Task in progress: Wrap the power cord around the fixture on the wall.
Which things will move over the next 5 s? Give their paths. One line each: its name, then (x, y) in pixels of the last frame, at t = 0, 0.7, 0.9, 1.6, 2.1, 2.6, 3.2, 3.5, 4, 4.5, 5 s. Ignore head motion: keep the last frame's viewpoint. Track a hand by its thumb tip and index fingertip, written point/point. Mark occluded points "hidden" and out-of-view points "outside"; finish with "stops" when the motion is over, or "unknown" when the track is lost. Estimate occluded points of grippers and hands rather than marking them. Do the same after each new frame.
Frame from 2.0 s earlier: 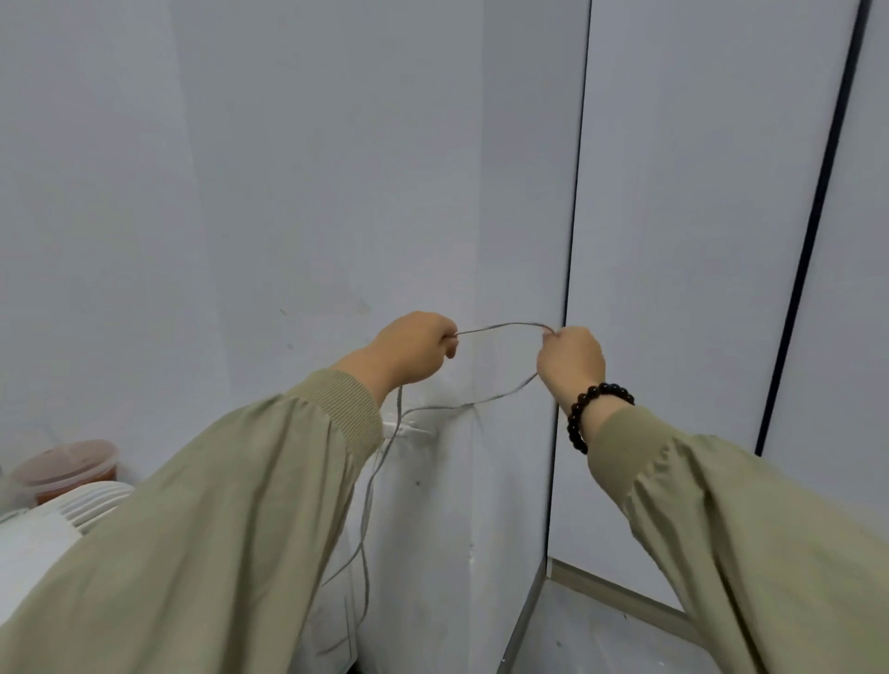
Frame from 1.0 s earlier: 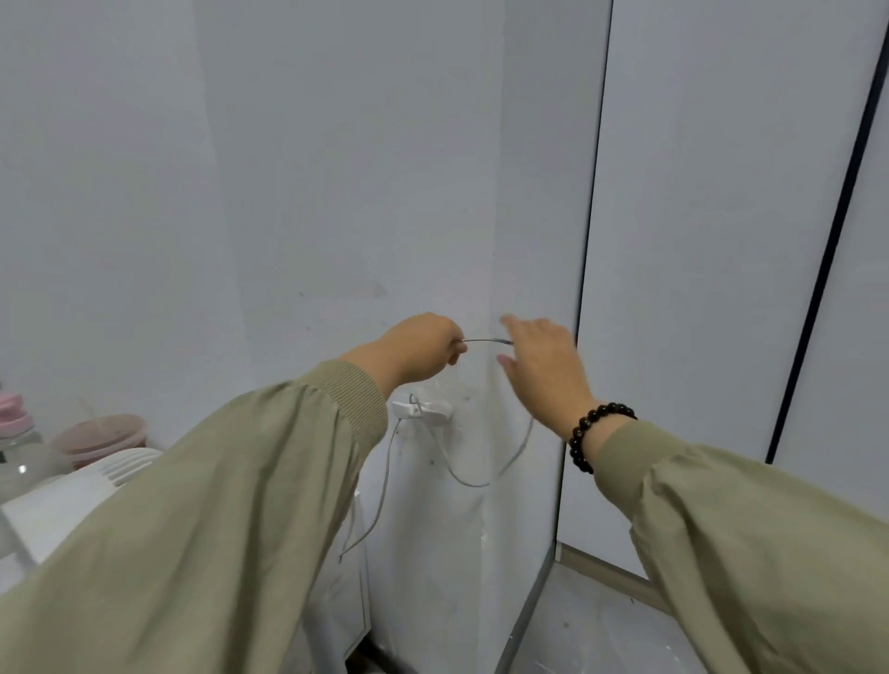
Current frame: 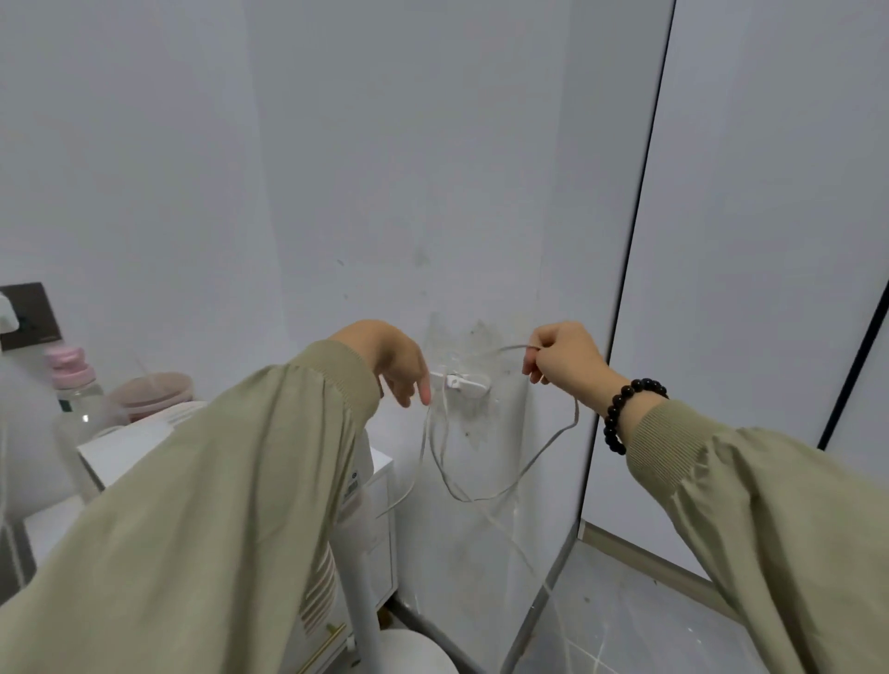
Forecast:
white power cord: (542, 449) (488, 453) (477, 451) (503, 388) (461, 458) (436, 441) (426, 423) (435, 360) (441, 317) (429, 313) (448, 308)
left hand: (404, 396)/(426, 402) (454, 369)/(483, 364) (456, 367)/(484, 371) (439, 382)/(470, 391) (412, 364)/(418, 388) (412, 384)/(419, 416) (415, 385)/(436, 390) (416, 349)/(433, 348) (419, 283)/(436, 273) (414, 305)/(429, 286) (412, 303)/(409, 316)
right hand: (549, 360)/(530, 367) (507, 432)/(485, 426) (473, 420)/(474, 436) (520, 386)/(525, 401) (477, 433)/(471, 441) (467, 401)/(445, 401) (478, 396)/(454, 394) (492, 399)/(479, 409) (484, 365)/(471, 358) (434, 342)/(432, 345) (468, 333)/(466, 346)

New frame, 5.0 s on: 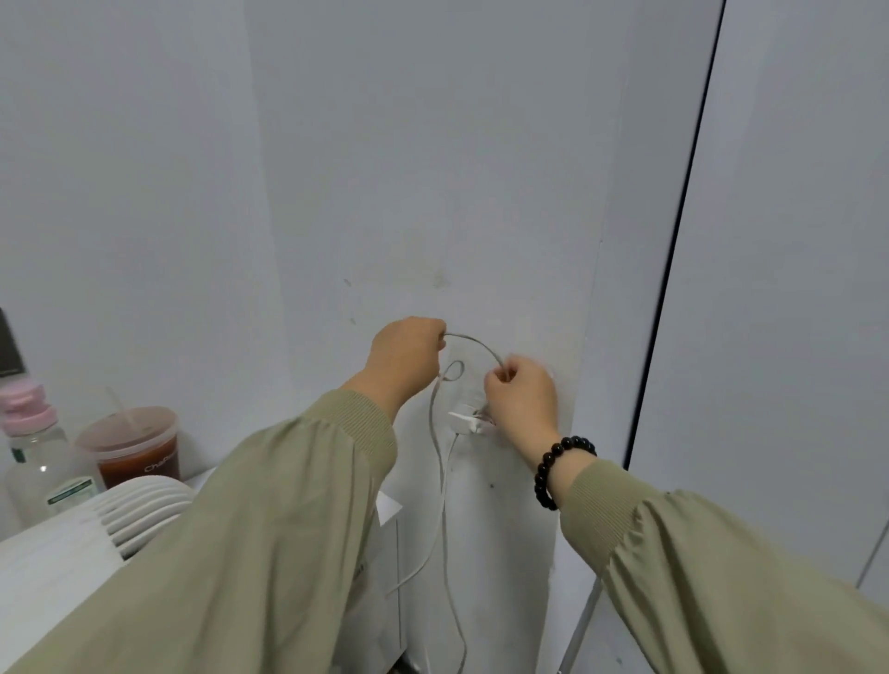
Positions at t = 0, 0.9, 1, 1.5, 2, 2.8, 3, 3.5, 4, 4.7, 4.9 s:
white power cord: (474, 341) (537, 305) (554, 308) (589, 354) (597, 342) (572, 364) (628, 314) (634, 478) (509, 493) (441, 457) (436, 443)
left hand: (430, 334)/(428, 350) (488, 327)/(491, 361) (515, 330)/(513, 363) (564, 336)/(552, 367) (538, 354)/(534, 388) (545, 371)/(541, 393) (474, 336)/(451, 363) (480, 463)/(493, 474) (474, 452)/(509, 435) (415, 416)/(415, 436) (413, 431)/(421, 457)
right hand: (498, 371)/(497, 389) (610, 338)/(608, 360) (586, 332)/(597, 355) (630, 355)/(628, 352) (657, 361)/(635, 372) (613, 368)/(600, 372) (694, 348)/(663, 354) (614, 423)/(587, 429) (533, 465)/(534, 482) (499, 458)/(480, 443) (511, 444)/(477, 433)

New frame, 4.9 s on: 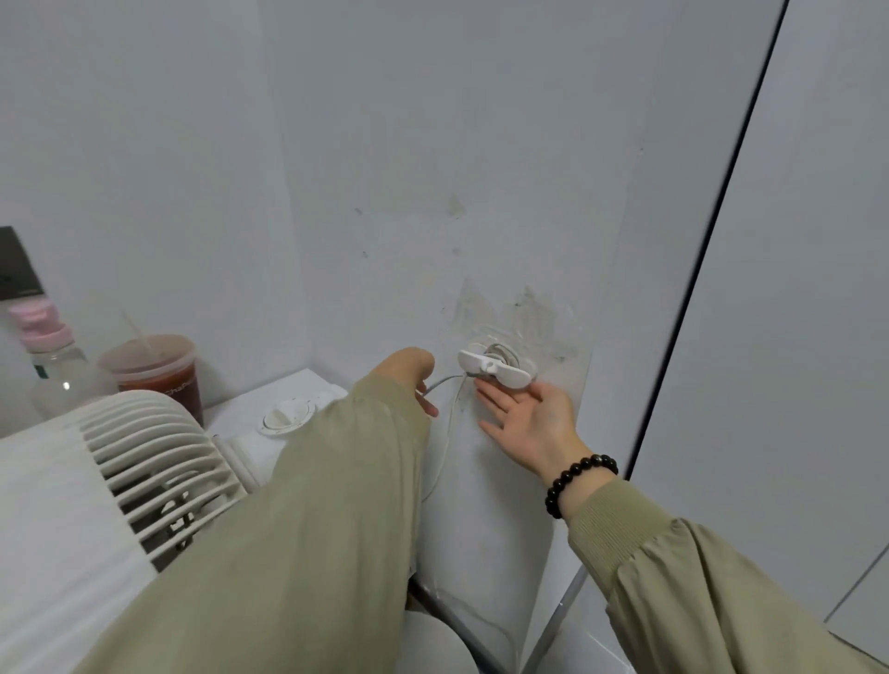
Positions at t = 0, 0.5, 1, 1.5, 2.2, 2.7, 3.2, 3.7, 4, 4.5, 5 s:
white power cord: (444, 381) (466, 340) (484, 297) (494, 260) (539, 250) (589, 226) (682, 117) (588, 398) (580, 414) (545, 444) (526, 451)
left hand: (421, 367)/(428, 394) (452, 329)/(465, 331) (461, 257)/(485, 244) (442, 238)/(469, 230) (463, 250)/(483, 258) (512, 226)/(521, 232) (488, 201)/(482, 246) (506, 378)/(521, 347) (491, 368)/(504, 351) (482, 376)/(511, 348) (467, 364)/(496, 364)
right hand: (523, 385)/(488, 373) (523, 383)/(494, 389) (528, 381)/(507, 382) (502, 292)/(521, 320) (577, 238)/(579, 258) (615, 230)/(636, 254) (746, 253)/(716, 257) (618, 358)/(625, 381) (613, 415)/(619, 437) (538, 396)/(549, 418) (537, 402)/(536, 424)

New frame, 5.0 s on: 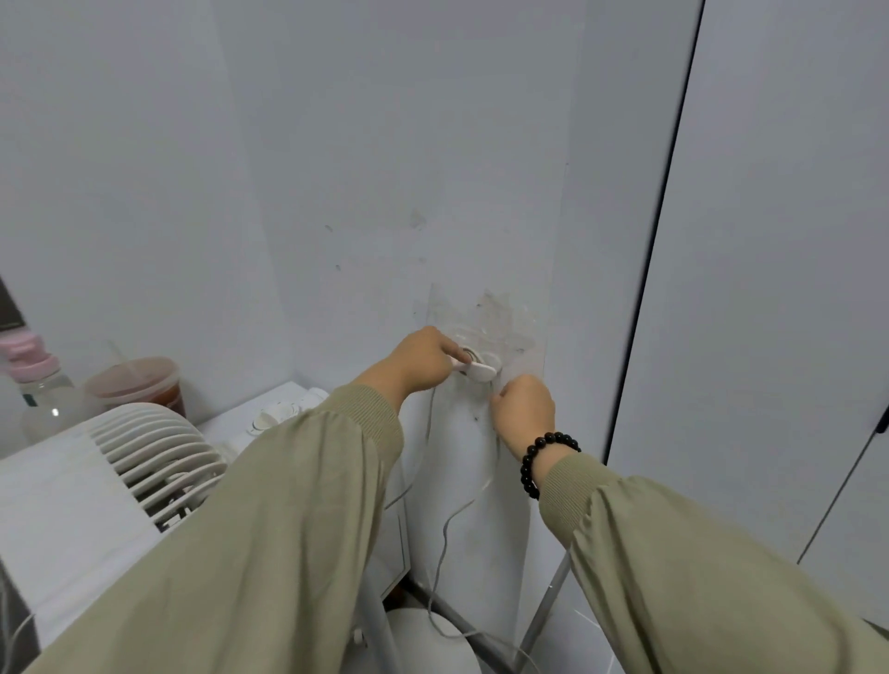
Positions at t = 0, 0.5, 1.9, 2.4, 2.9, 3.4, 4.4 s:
white power cord: (497, 438) (449, 423) (447, 313) (449, 294) (455, 290) (491, 258) (507, 224)
left hand: (438, 362)/(465, 360) (409, 389)/(422, 409) (431, 291)/(448, 282) (444, 249)/(465, 248) (412, 285)/(428, 281) (427, 270)/(435, 288) (386, 205)/(395, 244)
right hand: (505, 393)/(505, 412) (485, 384)/(461, 393) (498, 358)/(477, 330) (476, 340)/(455, 301) (478, 307)/(479, 324) (537, 253)/(546, 283) (609, 292)/(575, 268)

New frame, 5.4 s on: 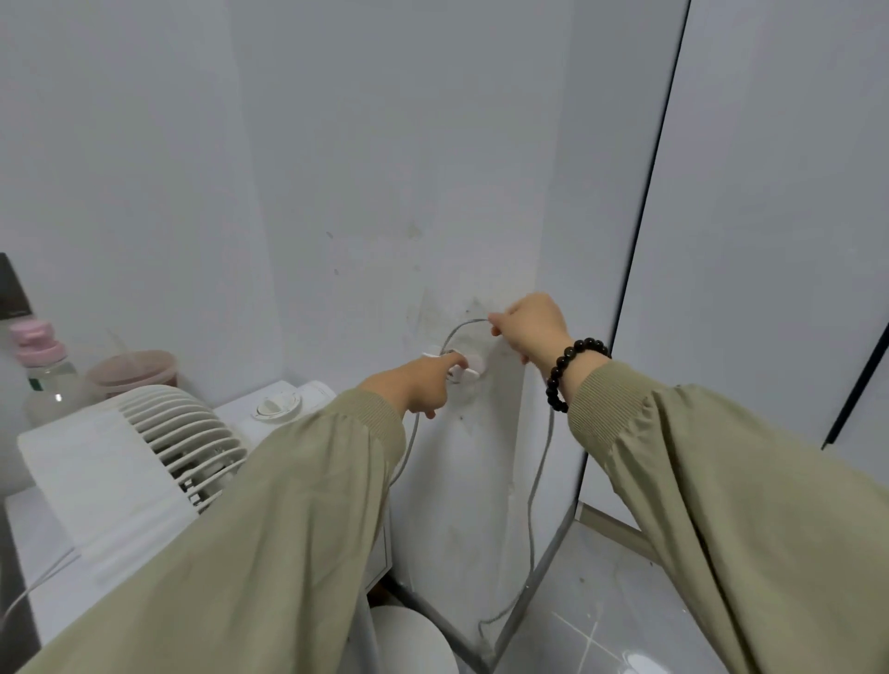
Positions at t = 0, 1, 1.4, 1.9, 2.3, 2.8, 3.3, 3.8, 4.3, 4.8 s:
white power cord: (489, 321) (484, 390) (448, 436) (427, 419) (418, 406) (430, 333) (433, 282) (452, 288) (473, 292) (458, 252)
left hand: (430, 389)/(466, 366) (425, 374)/(461, 377) (389, 372)/(394, 379) (402, 396)/(423, 407) (403, 376)/(427, 379) (405, 314)/(426, 316) (412, 257)/(433, 240) (389, 278)/(402, 283) (412, 294)/(430, 299) (368, 222)/(373, 277)
right hand: (493, 315)/(497, 336) (505, 410)/(496, 414) (456, 408)/(450, 416) (447, 383)/(443, 382) (450, 391)/(440, 381) (478, 391)/(470, 404) (461, 340)/(446, 311) (480, 323)/(478, 338) (498, 291)/(509, 318) (536, 300)/(534, 308)

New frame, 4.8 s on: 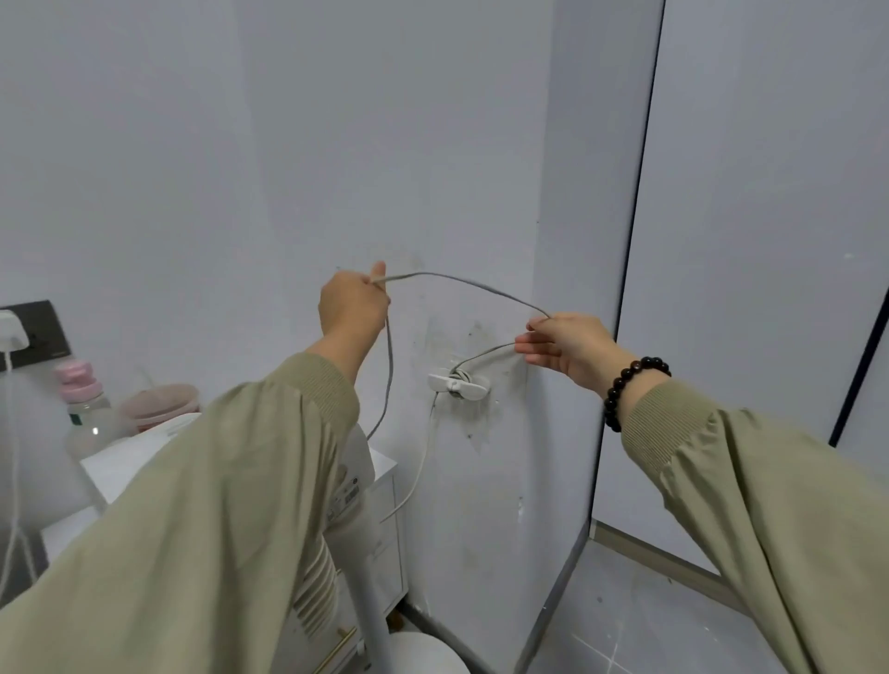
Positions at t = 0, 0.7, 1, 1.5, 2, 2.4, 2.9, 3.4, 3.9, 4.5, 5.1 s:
white power cord: (458, 281) (507, 346) (494, 358) (495, 401) (464, 443) (430, 436) (429, 414) (439, 357) (432, 330) (443, 310) (464, 271)
left hand: (376, 259)/(382, 307) (422, 395)/(448, 377) (449, 410)/(482, 379) (435, 401)/(475, 394) (412, 387)/(417, 395) (409, 408)/(426, 431) (400, 370)/(431, 379) (415, 335)/(438, 344) (410, 307)/(424, 305) (423, 298)/(440, 280) (411, 264)/(403, 282)
right hand: (531, 321)/(530, 329) (521, 351)/(512, 338) (494, 353)/(504, 362) (524, 405)/(519, 418) (479, 432)/(477, 446) (476, 407)/(455, 406) (481, 396)/(461, 406) (479, 395)/(457, 369) (463, 380)/(460, 364) (446, 321)/(454, 347) (496, 323)/(480, 323)

